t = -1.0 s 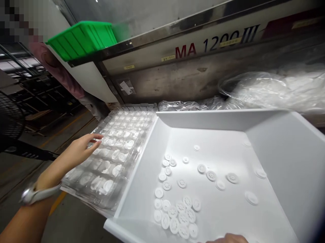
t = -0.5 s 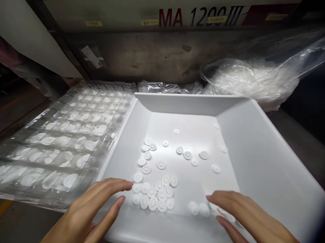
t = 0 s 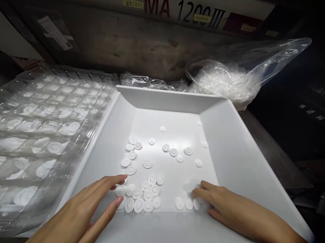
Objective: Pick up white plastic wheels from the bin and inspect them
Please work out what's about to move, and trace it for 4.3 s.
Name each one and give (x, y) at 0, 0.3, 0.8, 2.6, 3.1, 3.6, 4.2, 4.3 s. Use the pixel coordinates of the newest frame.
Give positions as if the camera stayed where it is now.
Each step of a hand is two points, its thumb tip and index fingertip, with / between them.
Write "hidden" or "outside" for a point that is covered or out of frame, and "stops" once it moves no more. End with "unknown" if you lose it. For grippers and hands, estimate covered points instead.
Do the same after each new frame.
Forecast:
first handful of white plastic wheels: (202, 201) (200, 206) (204, 199) (192, 200) (184, 193) (184, 196) (179, 197) (178, 197)
right hand: (212, 208)/(196, 203) (210, 208)/(202, 213) (206, 206)/(202, 207) (199, 181)/(189, 197) (201, 154)/(192, 156) (186, 160)/(185, 156) (183, 159)/(187, 160) (185, 157)/(187, 159)

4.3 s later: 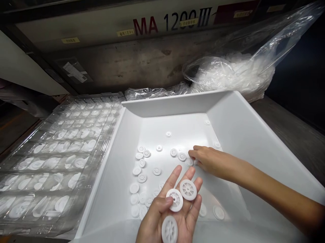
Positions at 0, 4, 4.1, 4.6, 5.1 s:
first handful of white plastic wheels: (176, 204) (177, 191) (179, 193) (177, 191) (172, 186)
left hand: (173, 196)/(180, 168) (174, 217)/(173, 166) (178, 236)/(176, 168) (176, 237)/(177, 168) (157, 189)/(167, 168)
right hand: (194, 160)/(197, 162) (180, 214)/(172, 191) (178, 207)/(172, 194) (182, 196)/(185, 214) (178, 195)/(169, 197)

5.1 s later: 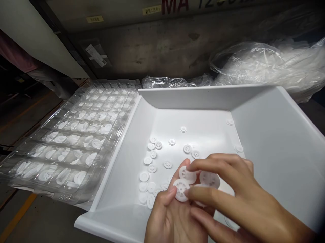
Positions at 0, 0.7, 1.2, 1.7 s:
left hand: (175, 183)/(187, 164) (169, 178)/(188, 162) stops
right hand: (201, 196)/(190, 195) (212, 191)/(197, 166) (215, 193)/(195, 166) (216, 200)/(195, 162)

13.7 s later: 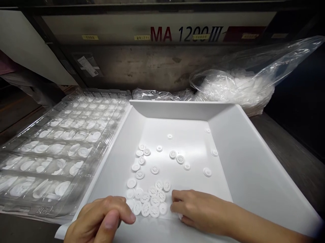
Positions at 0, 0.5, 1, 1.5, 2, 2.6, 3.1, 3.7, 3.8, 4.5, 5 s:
second handful of white plastic wheels: (180, 214) (186, 196) (181, 193) (176, 191) (178, 195) (178, 193) stops
white spoked plastic wheel: (207, 172) (207, 172) (207, 172) (207, 172) (207, 172) hidden hidden hidden hidden hidden (196, 169)
right hand: (189, 220)/(182, 223) (184, 202)/(178, 198) unknown

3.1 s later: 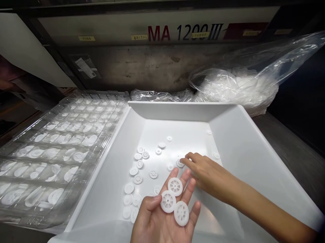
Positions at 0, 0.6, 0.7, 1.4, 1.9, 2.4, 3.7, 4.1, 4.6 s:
second handful of white plastic wheels: (175, 200) (176, 202) (175, 202) (175, 202) (176, 202) (177, 207) (175, 198) (174, 196) (177, 196)
white spoked plastic wheel: hidden hidden hidden hidden (197, 174) (209, 189) (187, 187) (187, 188) (185, 188)
left hand: (161, 191)/(176, 170) (162, 193)/(178, 171) (161, 193)/(178, 171) (161, 193)/(177, 171) (161, 194)/(177, 170) (162, 193)/(179, 171) (159, 191)/(173, 170) (160, 191)/(173, 176) (160, 189)/(169, 172)
right hand: (196, 172)/(186, 170) (193, 171)/(194, 166) (188, 176)/(190, 175) (193, 179)/(193, 176) (199, 176)/(202, 177) (212, 196)/(203, 193) unknown

